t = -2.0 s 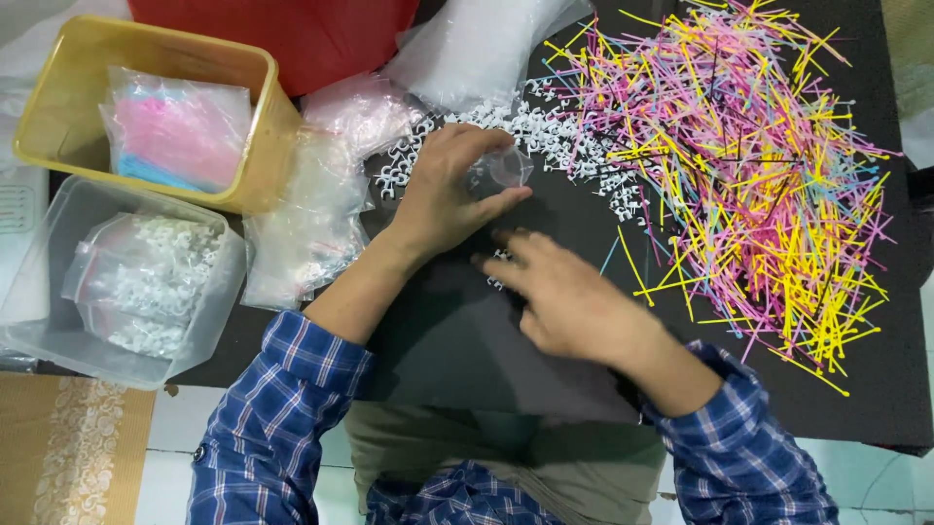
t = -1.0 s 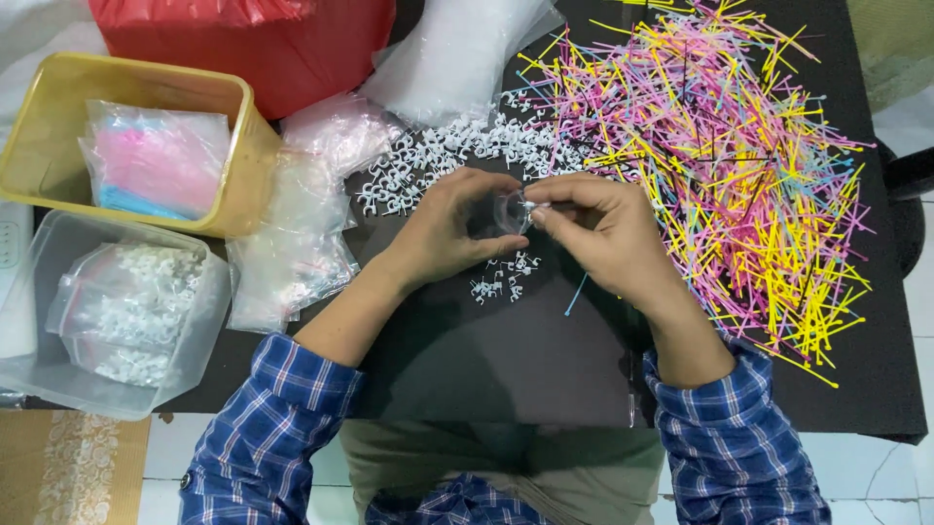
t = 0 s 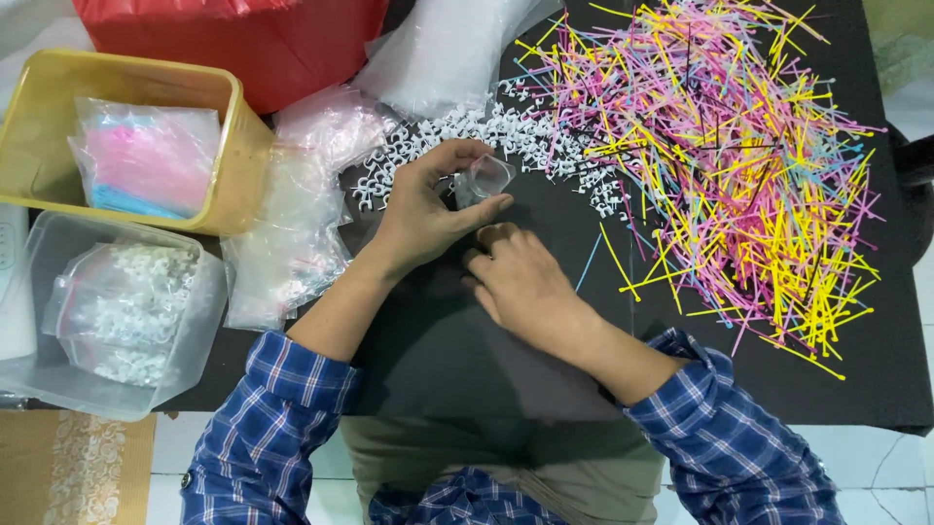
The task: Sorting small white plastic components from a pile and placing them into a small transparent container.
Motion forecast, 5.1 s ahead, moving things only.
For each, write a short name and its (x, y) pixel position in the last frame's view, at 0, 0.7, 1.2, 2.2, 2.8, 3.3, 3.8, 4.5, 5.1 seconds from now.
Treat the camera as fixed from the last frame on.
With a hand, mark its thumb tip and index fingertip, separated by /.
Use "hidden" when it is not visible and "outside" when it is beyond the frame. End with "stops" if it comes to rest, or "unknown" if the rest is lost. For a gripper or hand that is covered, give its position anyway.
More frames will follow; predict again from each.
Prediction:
small clear zip bag: (482, 179) (487, 186) (487, 197) (493, 196) (489, 192) (486, 195) (496, 217) (493, 200) (498, 219)
bunch of small white plastic clips: (487, 265) (503, 258) (520, 263) (527, 270) (511, 272) (515, 269) (511, 224) (489, 210) (493, 226)
left hand: (510, 203)/(495, 154) (511, 209)/(498, 158) (510, 224)/(505, 171) (518, 226)/(512, 170) (512, 217)/(504, 163) (511, 220)/(505, 169) (523, 243)/(520, 187) (517, 226)/(510, 171) (528, 247)/(527, 189)
right hand: (472, 285)/(472, 266) (519, 282)/(497, 259) (527, 244)/(511, 233) (555, 215)/(538, 203) (515, 302)/(502, 259) (509, 290)/(505, 287) (531, 221)/(515, 202) (516, 271)/(514, 263) (528, 222)/(520, 211)

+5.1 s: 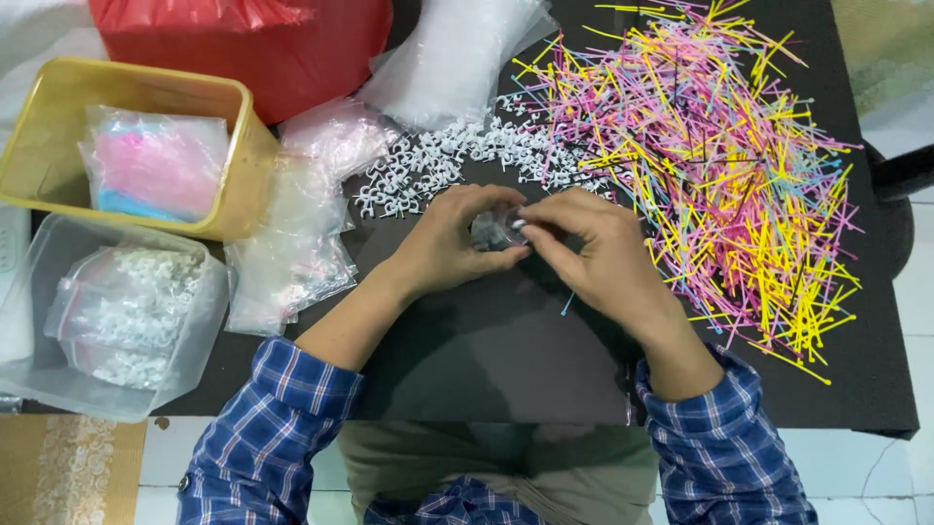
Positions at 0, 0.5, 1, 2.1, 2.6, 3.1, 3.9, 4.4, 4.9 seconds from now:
small clear zip bag: (496, 227) (504, 227) (512, 224) (94, 281) (96, 273) stops
left hand: (526, 253)/(525, 197) (529, 249)/(525, 198) (517, 239)/(514, 193) (17, 296)/outside (367, 255)/(373, 233) (395, 240)/(406, 210) (410, 282)/(417, 250) (422, 274)/(408, 270) (408, 277)/(412, 262)
right hand: (527, 228)/(519, 217) (721, 458)/(590, 496) (625, 226)/(600, 185) (146, 325)/(140, 277) (436, 230)/(429, 214) (445, 219)/(433, 207) (459, 271)/(436, 240) (457, 264)/(438, 229) (431, 258)/(426, 252)

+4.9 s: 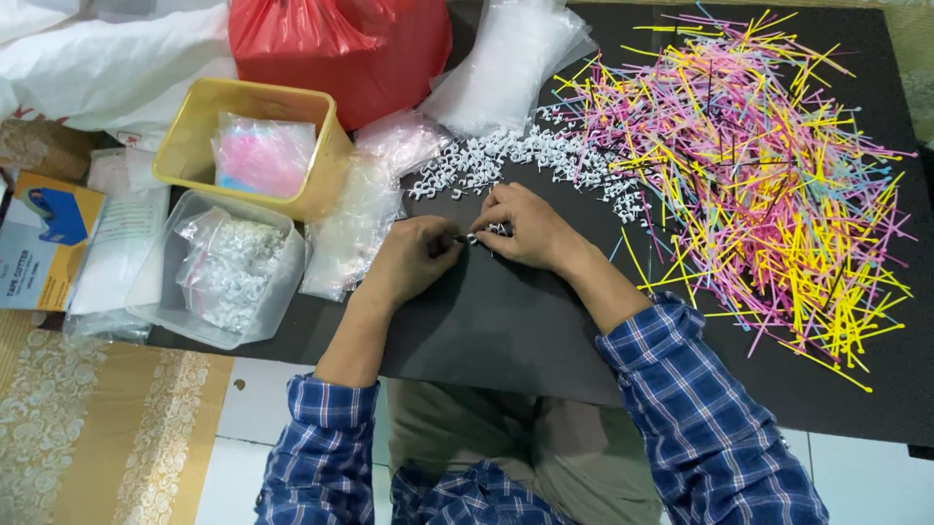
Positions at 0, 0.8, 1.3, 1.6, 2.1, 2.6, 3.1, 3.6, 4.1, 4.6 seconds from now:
bunch of small white plastic clips: (485, 233) (488, 254) (488, 254) (488, 254) (488, 254) (488, 254) (488, 254) (504, 247) stops
left hand: (457, 252)/(461, 239) (425, 216)/(426, 200) (420, 223)/(425, 190) (422, 224)/(432, 199) (445, 229)/(449, 201) (434, 240)/(428, 230) (441, 229)/(443, 211) (491, 271)/(491, 266) (456, 199)/(460, 192) (480, 184)/(480, 171)
right hand: (478, 236)/(473, 232) (484, 228)/(475, 217) (478, 218)/(466, 210) (475, 231)/(462, 213) (473, 233)/(464, 213) (487, 226)/(481, 219) (503, 212)/(491, 210) (515, 202)/(506, 197) (510, 189)/(500, 172) (502, 182)/(490, 166)

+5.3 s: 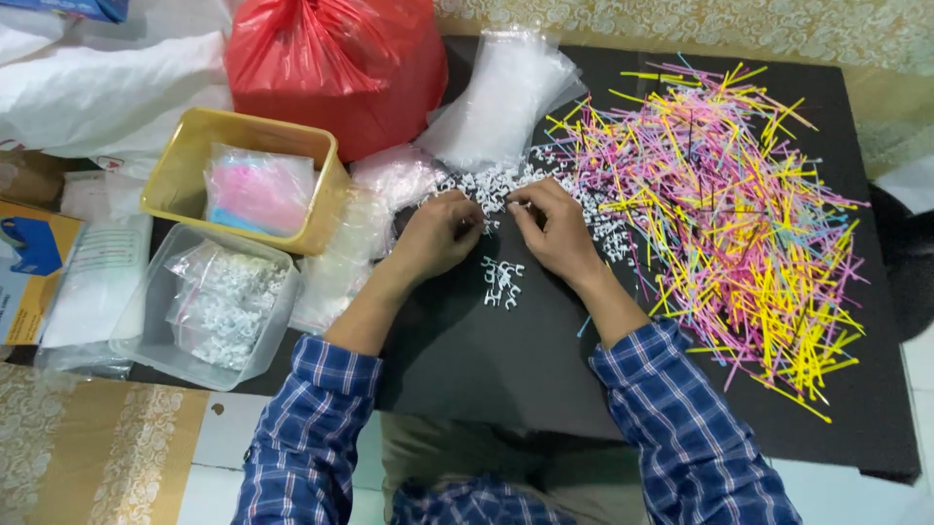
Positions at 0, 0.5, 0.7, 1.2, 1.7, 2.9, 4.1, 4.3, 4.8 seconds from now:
left hand: (479, 230)/(481, 223) (481, 270)/(488, 265) (473, 239)/(476, 226) (462, 218)/(468, 211) (475, 230)/(482, 221) (498, 252)/(496, 248) (491, 228)/(503, 216) (498, 219)/(504, 206) (506, 203)/(515, 194)
right hand: (513, 202)/(506, 197) (508, 259)/(503, 263) (508, 237)/(498, 226) (499, 211)/(494, 206) (521, 202)/(509, 197) (510, 227)/(502, 220) (527, 217)/(523, 199) (530, 215)/(524, 202) (554, 179)/(552, 160)

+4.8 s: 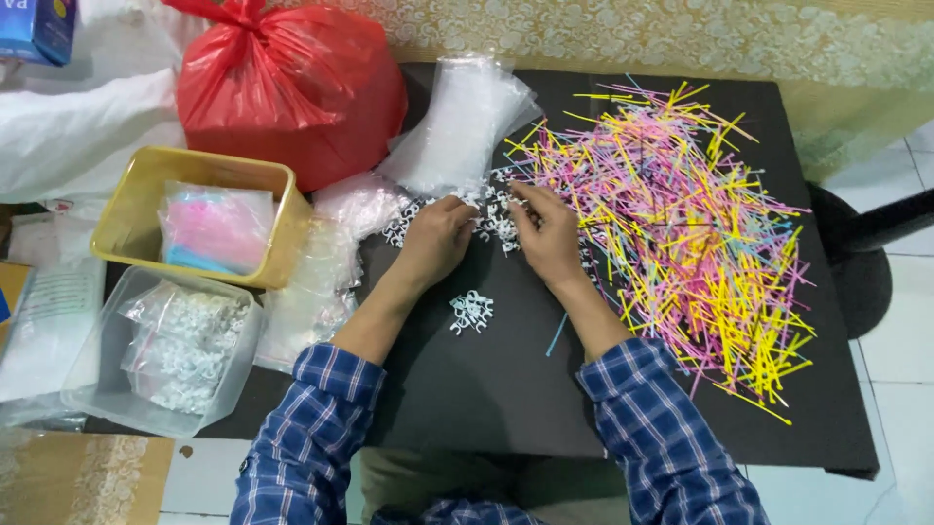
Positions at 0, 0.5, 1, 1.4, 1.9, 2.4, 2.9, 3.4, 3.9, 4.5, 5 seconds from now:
left hand: (469, 223)/(476, 214) (467, 231)/(478, 219) (473, 257)/(485, 249) (472, 281)/(482, 278) (459, 323)/(460, 271) (466, 321)/(469, 281) (464, 272)/(475, 267) (463, 271)/(474, 266) (460, 264)/(469, 258) (449, 330)/(463, 280) (454, 327)/(461, 294)
right hand: (512, 200)/(509, 182) (515, 208)/(494, 193) (519, 223)/(495, 206) (507, 237)/(482, 228) (495, 276)/(482, 251) (493, 308)/(486, 286) (515, 252)/(511, 239) (506, 251)/(499, 239) (484, 268)/(478, 266) (494, 328)/(479, 275) (491, 319)/(483, 285)

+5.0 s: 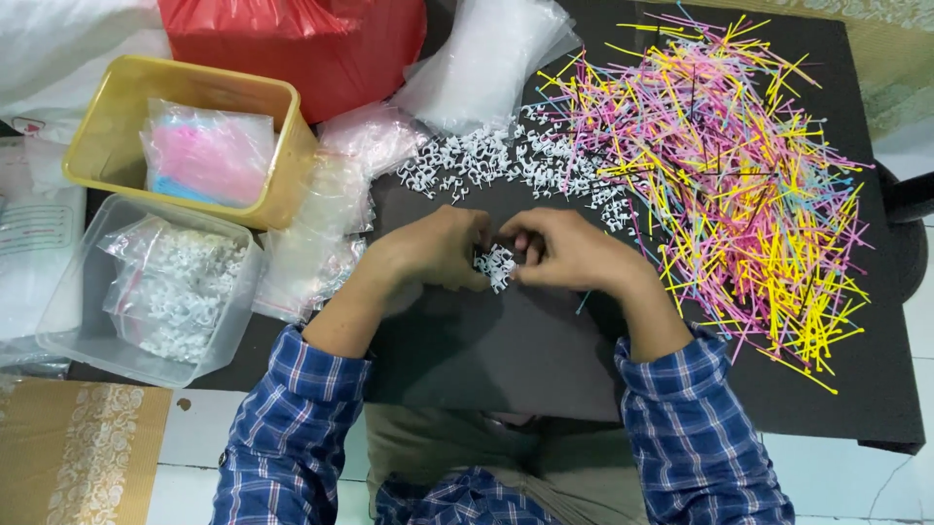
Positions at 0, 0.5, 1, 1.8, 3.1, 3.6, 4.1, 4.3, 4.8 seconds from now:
small clear zip bag: hidden hidden hidden hidden hidden hidden hidden (364, 106) (498, 158)
left hand: (475, 284)/(483, 248) (462, 208)/(471, 198) (467, 210)/(479, 196) (466, 208)/(477, 193) (447, 181)/(450, 170) (362, 155)/(341, 150) (342, 144)/(347, 141) (358, 121)/(358, 130) (494, 184)/(494, 187)
right hand: (516, 277)/(507, 239) (514, 177)/(513, 165) (516, 175)/(513, 171) (539, 186)/(528, 178) (486, 243)/(482, 245) (492, 235)/(489, 237) (494, 239)/(491, 238) (493, 237)/(492, 238) (510, 183)/(509, 190)

